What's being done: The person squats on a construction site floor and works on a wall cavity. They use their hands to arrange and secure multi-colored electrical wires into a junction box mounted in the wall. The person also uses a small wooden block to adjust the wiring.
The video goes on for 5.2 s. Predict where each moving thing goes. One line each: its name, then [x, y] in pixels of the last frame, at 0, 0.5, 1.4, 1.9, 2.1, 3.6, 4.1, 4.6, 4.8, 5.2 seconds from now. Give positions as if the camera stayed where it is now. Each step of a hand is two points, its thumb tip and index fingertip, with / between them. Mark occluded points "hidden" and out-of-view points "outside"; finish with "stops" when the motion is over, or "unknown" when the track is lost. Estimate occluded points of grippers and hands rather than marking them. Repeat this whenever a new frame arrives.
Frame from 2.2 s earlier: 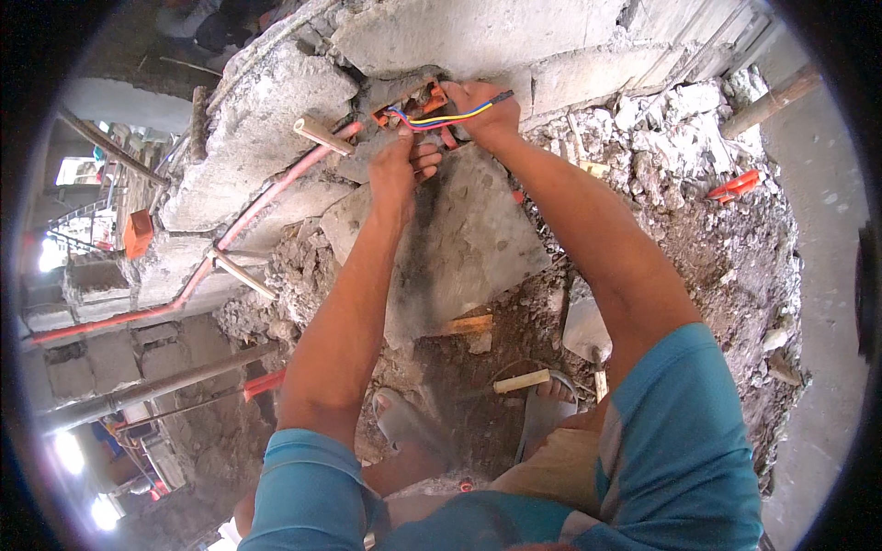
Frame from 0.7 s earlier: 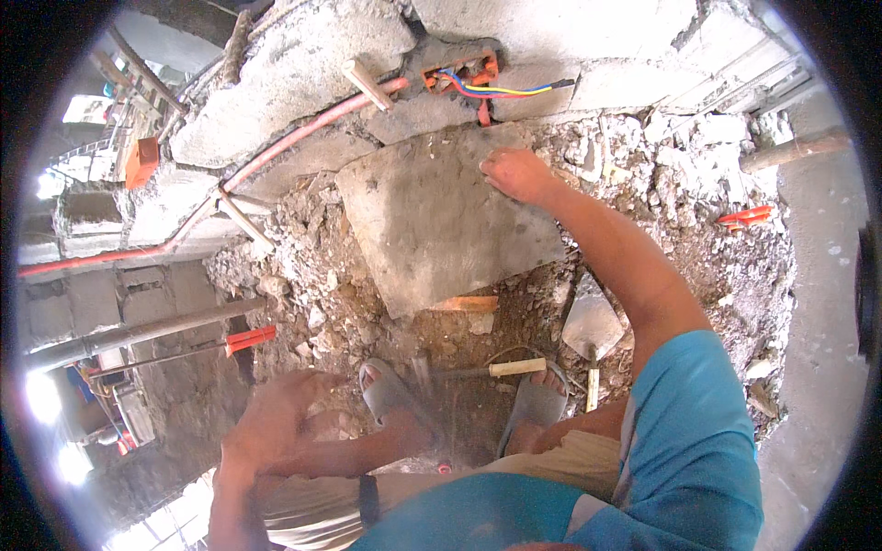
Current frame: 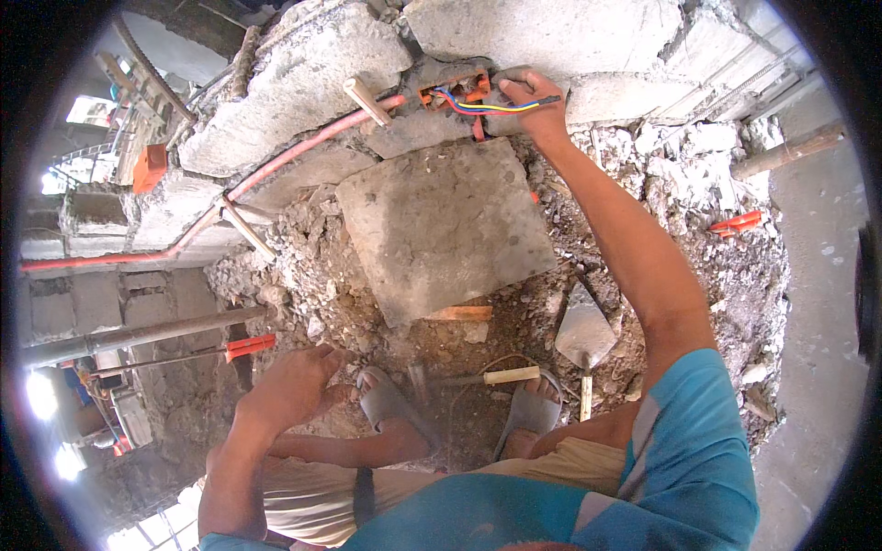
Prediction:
left hand: [349, 391]/[343, 354] [354, 397]/[351, 361] [440, 235]/[427, 244] [440, 86]/[471, 100] [437, 79]/[468, 93] [442, 84]/[477, 96] [433, 92]/[480, 105] [435, 86]/[480, 95] stops
right hand: [502, 83]/[505, 81] [494, 76]/[505, 78] [505, 66]/[514, 77] [485, 66]/[524, 77] [485, 66]/[519, 76] [493, 82]/[484, 75] [493, 87]/[454, 80] [505, 77]/[465, 70] [509, 79]/[460, 74] [532, 65]/[471, 64]

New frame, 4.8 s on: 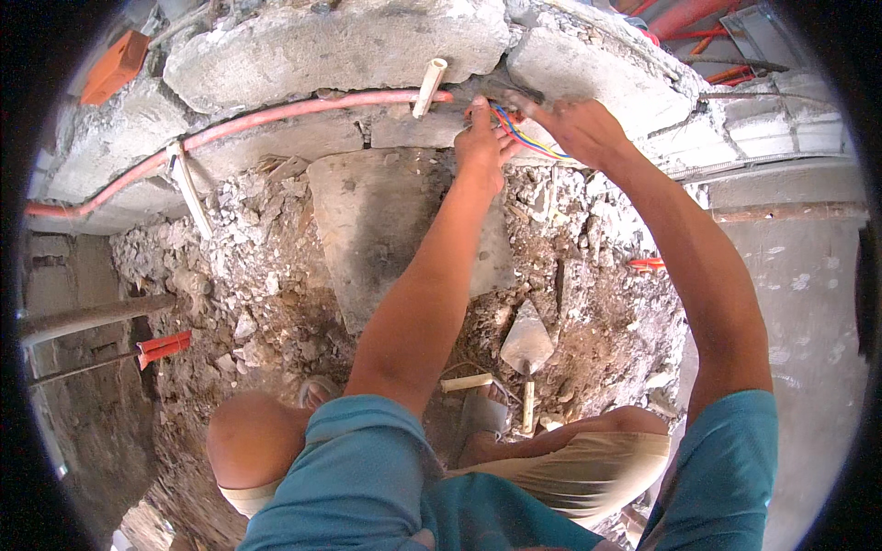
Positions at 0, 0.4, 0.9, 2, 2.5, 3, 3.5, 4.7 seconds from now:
small gray stone chip: hidden hidden hidden hidden hidden [564, 226] [500, 198] [489, 129]
left hand: [477, 97]/[498, 115] [479, 97]/[501, 116] [479, 97]/[500, 114] [477, 97]/[496, 116] [478, 97]/[500, 116] [424, 145]/[443, 157] [370, 174]/[380, 180] [371, 399]/[372, 365]
right hand: [550, 119]/[511, 97] [570, 114]/[524, 92] [546, 123]/[509, 94] [581, 115]/[540, 95] [607, 119]/[574, 93] [559, 222]/[575, 229] [500, 208]/[497, 197] [450, 124]/[479, 126]

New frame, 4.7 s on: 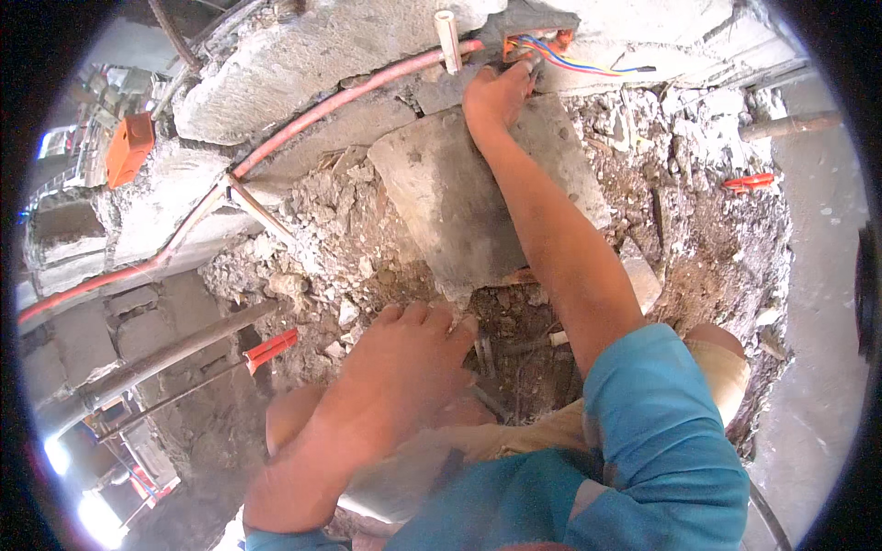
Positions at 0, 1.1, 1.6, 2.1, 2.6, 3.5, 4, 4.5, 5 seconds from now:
small gray stone chip: [531, 61] [537, 76] [508, 65] [506, 58] [505, 57] [503, 60] [507, 58] hidden hidden
left hand: [460, 368]/[458, 333] [477, 269]/[458, 253] [509, 64]/[490, 77] [504, 55]/[495, 72] [505, 58]/[494, 72] [505, 60]/[510, 78] [507, 54]/[514, 63] [519, 60]/[530, 69] [532, 60]/[541, 76]
right hand: [488, 67]/[520, 61] [537, 74]/[554, 68] [552, 51]/[566, 50] [554, 48]/[575, 50] [551, 50]/[576, 52] [554, 50]/[576, 51] [546, 50]/[570, 48] stops

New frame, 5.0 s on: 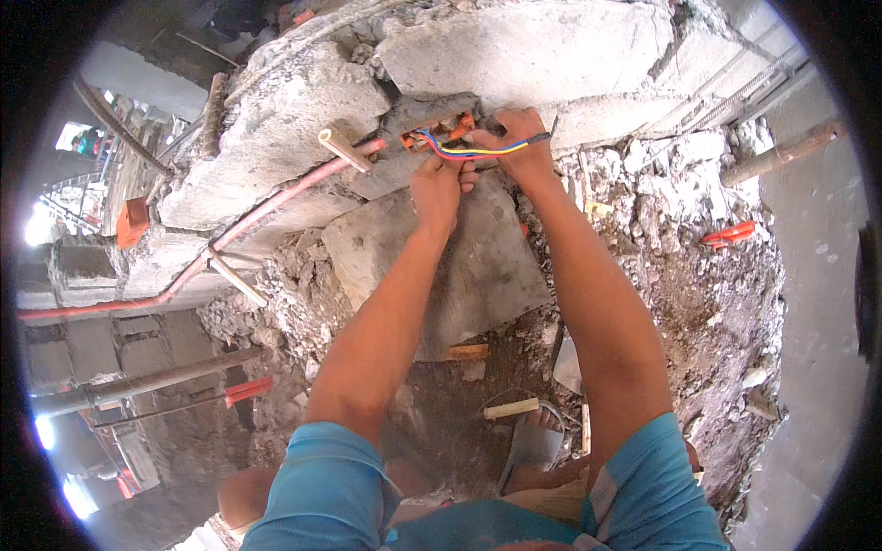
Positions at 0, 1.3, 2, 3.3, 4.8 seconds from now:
flat concrete fragment: hidden hidden hidden [569, 288] [483, 183]
left hand: [457, 148]/[469, 163] [446, 143]/[432, 146] [454, 143]/[445, 167] [455, 139]/[451, 167] [486, 191]/[481, 198]
right hand: [469, 138]/[503, 134] [560, 217]/[568, 205] [567, 302]/[559, 287] [563, 286]/[560, 287] [489, 185]/[488, 179]

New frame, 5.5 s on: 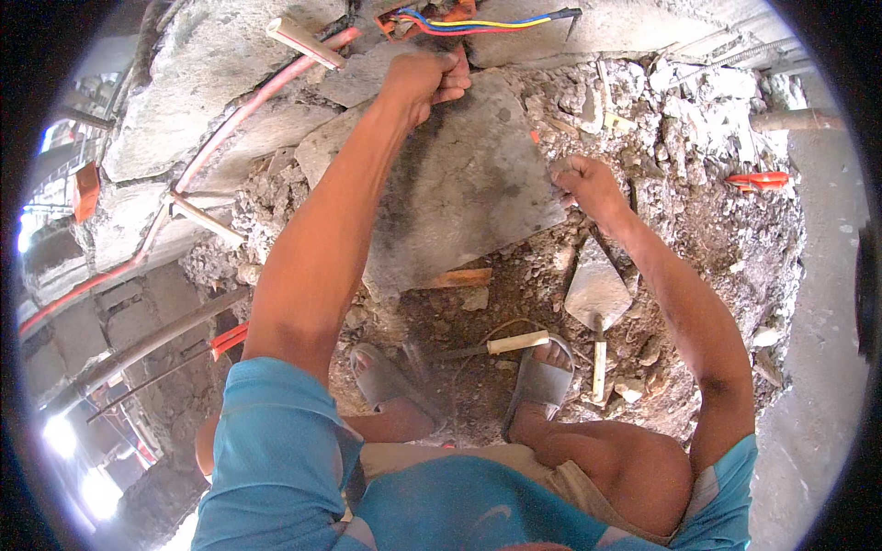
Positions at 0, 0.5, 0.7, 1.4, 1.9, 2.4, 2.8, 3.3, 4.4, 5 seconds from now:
flat concrete fragment: [448, 58] [455, 48] [464, 52] [458, 51] [466, 43] [461, 41] [467, 43] hidden hidden hidden
left hand: [456, 56]/[463, 63] [458, 48]/[463, 55] [466, 56]/[470, 60] [459, 58]/[463, 56] [468, 42]/[471, 49] [462, 44]/[464, 49] [469, 43]/[471, 49] [462, 81]/[461, 88] [484, 56]/[484, 60] [366, 146]/[364, 148]
right hand: [557, 177]/[552, 179] [567, 206]/[565, 208] [573, 204]/[570, 205] [568, 202]/[563, 199] [567, 196]/[563, 193] [587, 198]/[581, 199] [591, 212]/[585, 210] [603, 234]/[607, 228] [597, 341]/[604, 329] [522, 348]/[519, 329]

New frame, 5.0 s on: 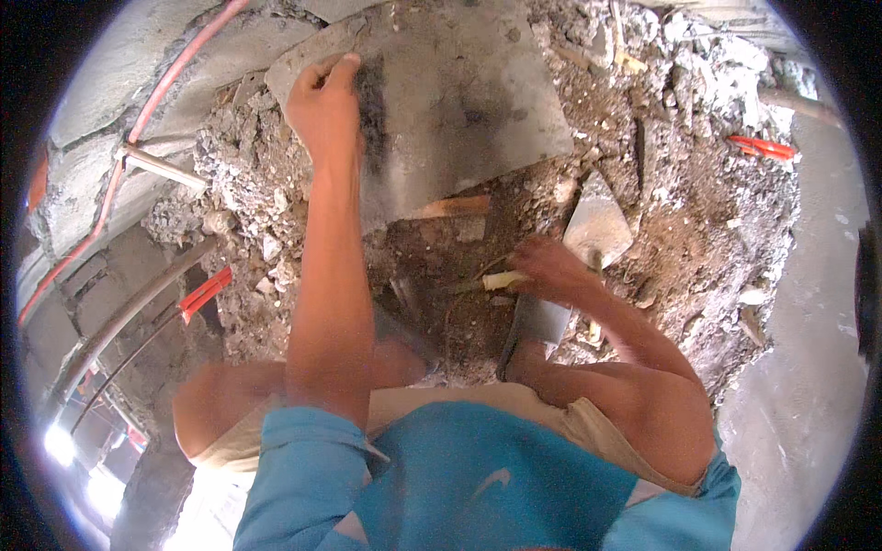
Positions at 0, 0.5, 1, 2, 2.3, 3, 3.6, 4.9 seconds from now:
hammer with pale handle: [477, 285] [502, 281] [585, 197] [511, 137] [513, 120] [567, 112] [649, 165] [602, 74]
flat concrete fragment: hidden [338, 67] [419, 26] outside outside outside outside outside
left hand: [354, 58]/[350, 61] [332, 54]/[326, 50] [433, 27]/[427, 18] outside outside outside outside/[498, 4] outside
right hand: [519, 284]/[516, 263] [542, 294]/[549, 269] [589, 263]/[598, 259] [474, 162]/[483, 177] [476, 144]/[480, 161] [567, 165]/[580, 159] [646, 196]/[650, 191] [648, 138]/[660, 141]

